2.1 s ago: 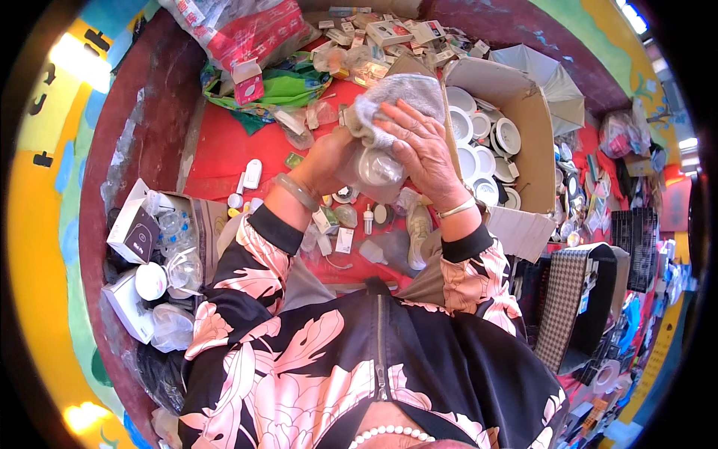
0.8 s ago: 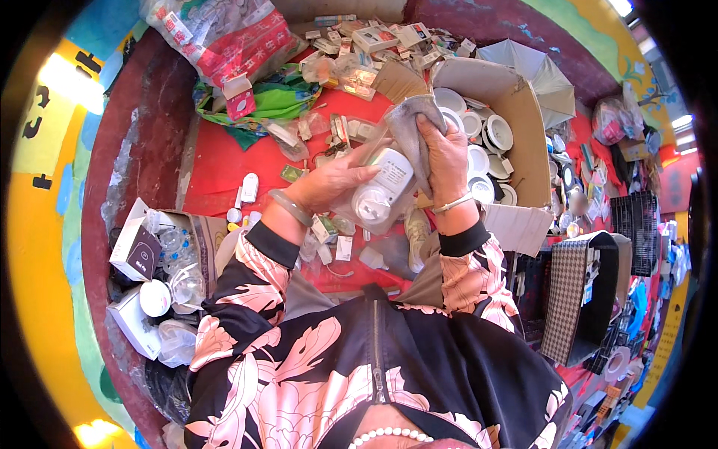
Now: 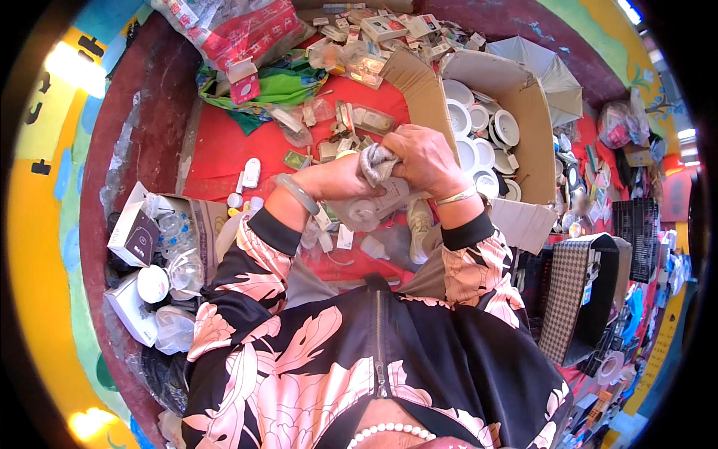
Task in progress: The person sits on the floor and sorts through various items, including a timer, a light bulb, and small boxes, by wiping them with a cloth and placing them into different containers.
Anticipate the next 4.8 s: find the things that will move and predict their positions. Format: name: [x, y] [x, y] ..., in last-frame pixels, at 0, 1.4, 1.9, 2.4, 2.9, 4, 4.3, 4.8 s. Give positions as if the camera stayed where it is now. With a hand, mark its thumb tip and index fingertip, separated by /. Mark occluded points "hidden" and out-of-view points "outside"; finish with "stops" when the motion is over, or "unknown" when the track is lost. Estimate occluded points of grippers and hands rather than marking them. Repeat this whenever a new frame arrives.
plug-in timer in clear blister pack: [368, 204] [376, 143] [372, 118] [377, 119] [391, 123] [388, 136] [385, 133] [393, 150]
gray wiping cloth: [379, 164] [395, 132] [444, 131] [404, 116] [413, 148] [427, 152] [476, 127] [434, 105]
left hand: [384, 195]/[398, 168] [377, 148]/[379, 120] [368, 128]/[367, 98] [378, 134]/[370, 98] [390, 146]/[386, 105] [384, 151]/[387, 122] [375, 142]/[381, 115] [387, 158]/[394, 124]
right hand: [391, 162]/[390, 149] [414, 139]/[397, 126] [459, 104]/[460, 92] [412, 118]/[408, 109] [425, 117]/[425, 109] [433, 129]/[425, 122] [506, 104]/[487, 93] [429, 102]/[426, 94]

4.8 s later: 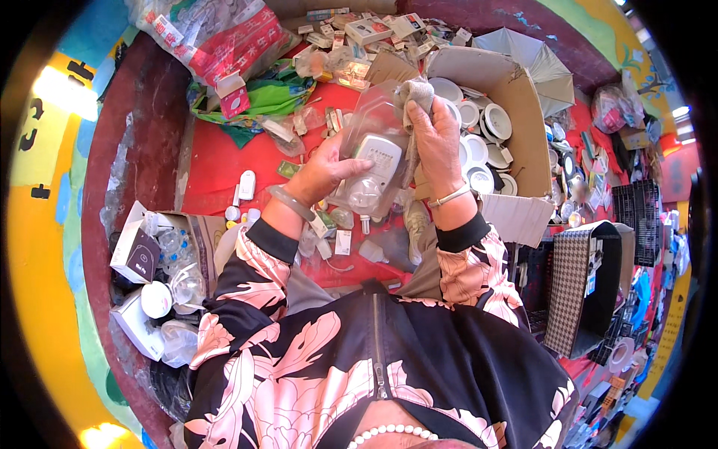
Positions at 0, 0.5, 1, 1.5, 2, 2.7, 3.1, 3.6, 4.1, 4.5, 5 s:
plug-in timer in clear blister pack: [377, 155] [331, 113] [360, 142] [354, 123] [320, 112] [328, 104] [312, 104] [314, 105] [307, 109] [317, 100] [295, 91]
gray wiping cloth: [416, 107] [407, 138] [344, 121] [399, 144] [366, 126] [369, 142] [364, 151] [384, 136] [335, 183] [328, 145] [367, 168]
left hand: [370, 164]/[377, 129] [319, 108]/[327, 94] [328, 112]/[355, 109] [323, 108]/[347, 104] [293, 105]/[318, 94] [292, 96]/[316, 85] [279, 98]/[304, 89] [282, 102]/[308, 91] [278, 112]/[298, 94] [295, 107]/[313, 90] [268, 98]/[279, 81]
right hand: [410, 103]/[407, 96] [407, 111]/[414, 94] [376, 141]/[356, 133] [395, 117]/[390, 103] [370, 152]/[362, 137] [372, 143]/[367, 130] [368, 152]/[363, 140] [398, 119]/[388, 98] [342, 170]/[334, 149] [338, 160]/[321, 139] [386, 136]/[375, 122]

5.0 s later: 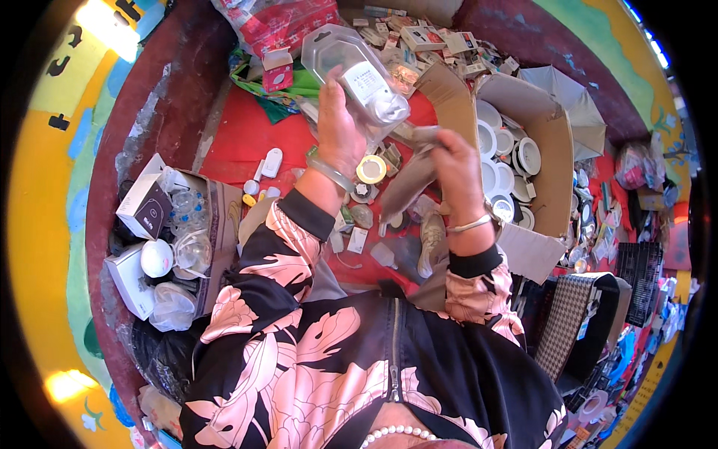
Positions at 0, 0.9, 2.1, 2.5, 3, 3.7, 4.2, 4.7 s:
plug-in timer in clear blister pack: [359, 81] [409, 101] [429, 121] [408, 92] [451, 108] [415, 137] [419, 159] [418, 161]
gray wiping cloth: [409, 174] [411, 146] [464, 131] [417, 127] [440, 151] [468, 121] [448, 116] [446, 121]
left hand: [331, 81]/[344, 66] [394, 114]/[406, 95] [407, 114]/[412, 111] [399, 104]/[427, 118] [430, 142]/[445, 137] [396, 107]/[426, 115] [416, 124]/[433, 133] [413, 123]/[430, 129]
right hand: [435, 148]/[427, 131] [423, 133]/[429, 127] [469, 123]/[451, 112] [418, 140]/[418, 120] [452, 138]/[459, 116] [482, 129]/[488, 116] [450, 145]/[443, 133] [451, 146]/[441, 134]

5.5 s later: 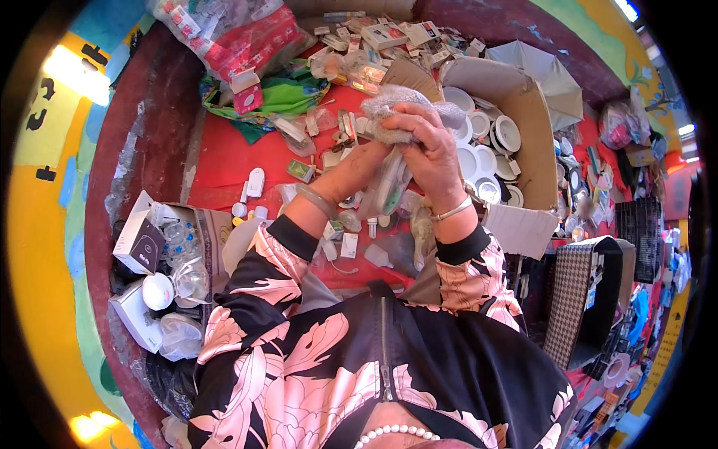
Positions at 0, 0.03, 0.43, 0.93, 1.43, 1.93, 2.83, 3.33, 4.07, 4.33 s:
plug-in timer in clear blister pack: [389, 177] [390, 177] [386, 153] [357, 125] [329, 108] [331, 110] [316, 111] [364, 114] [370, 134] [371, 141]
gray wiping cloth: [398, 112] [398, 114] [407, 124] [395, 134] [380, 191] [363, 166] [357, 167] [368, 177] [462, 113] [376, 124]
left hand: [391, 137]/[405, 140] [390, 138]/[404, 143] [369, 123]/[394, 133] [320, 100]/[355, 97] [286, 96]/[316, 78] [290, 101]/[321, 82] [276, 102]/[311, 83] [340, 122]/[369, 109] [330, 107]/[371, 104] [344, 115]/[379, 110]
right hand: [410, 138]/[399, 118] [410, 141]/[396, 122] [421, 135]/[405, 117] [398, 141]/[394, 125] [396, 168]/[382, 156] [376, 168]/[365, 156] [374, 170]/[363, 158] [375, 158]/[378, 147] [498, 107]/[480, 86] [376, 134]/[375, 106]

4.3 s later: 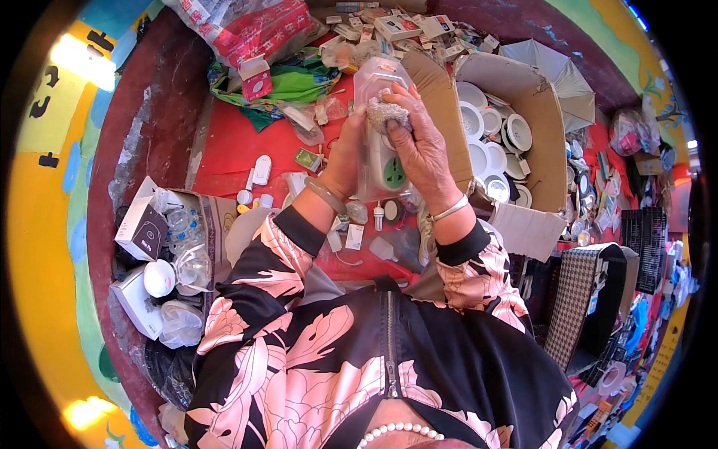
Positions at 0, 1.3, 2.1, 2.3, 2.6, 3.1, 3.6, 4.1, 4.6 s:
plug-in timer in clear blister pack: [384, 132] [360, 119] [382, 155] [361, 129] [324, 107] [555, 246] [527, 296] hidden hidden
gray wiping cloth: [389, 116] [403, 148] [399, 129] [409, 146] [408, 219] [518, 320] [511, 333] [523, 308] [495, 264]
left hand: [357, 105]/[393, 102] [317, 95]/[365, 91] [356, 116]/[383, 119] [322, 97]/[363, 95] [288, 95]/[326, 74] [475, 189]/[501, 185] [331, 160]/[343, 160] [275, 170]/[285, 167] [244, 169]/[254, 169]
right hand: [389, 126]/[389, 98] [406, 141]/[412, 123] [409, 133]/[407, 113] [420, 132]/[416, 114] [405, 166]/[393, 156] [558, 299]/[546, 284] [538, 310]/[533, 313] [535, 285]/[533, 288] [529, 219]/[515, 223]

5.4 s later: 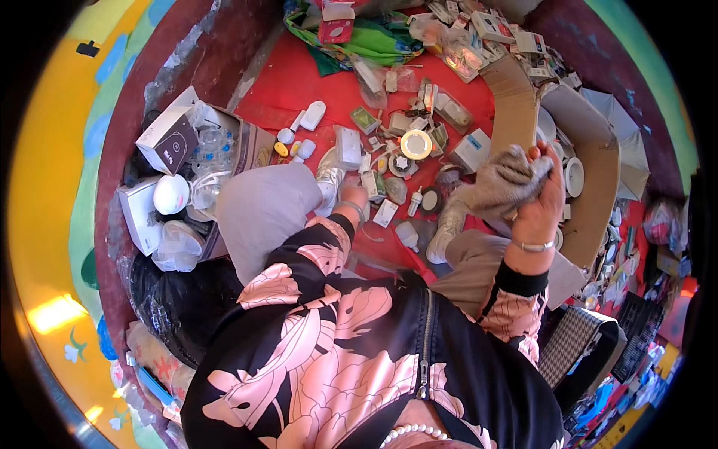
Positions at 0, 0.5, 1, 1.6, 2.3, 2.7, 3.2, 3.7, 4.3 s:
gray wiping cloth: [505, 182] [513, 195] [504, 195] [482, 200] [473, 201] [472, 195] [478, 192] [468, 189] [469, 186]
white motion sensor: [313, 114] [313, 114] [313, 114] [319, 111] [361, 80] [443, 82] [461, 124] [472, 106] [472, 111]
left hand: [362, 184]/[363, 183] [376, 192]/[369, 184] [377, 177]/[372, 168] [319, 123]/[306, 114] [353, 91]/[362, 84] [414, 85]/[447, 80] [426, 84]/[461, 109] [454, 108]/[464, 86] [446, 85]/[457, 86]
right hand: [550, 147]/[542, 146] [558, 156]/[548, 153] [548, 152]/[537, 152] [521, 150]/[511, 154] [508, 153]/[497, 157] [502, 148]/[488, 147] [508, 137]/[495, 114] [496, 134]/[485, 117] [483, 143]/[484, 123]

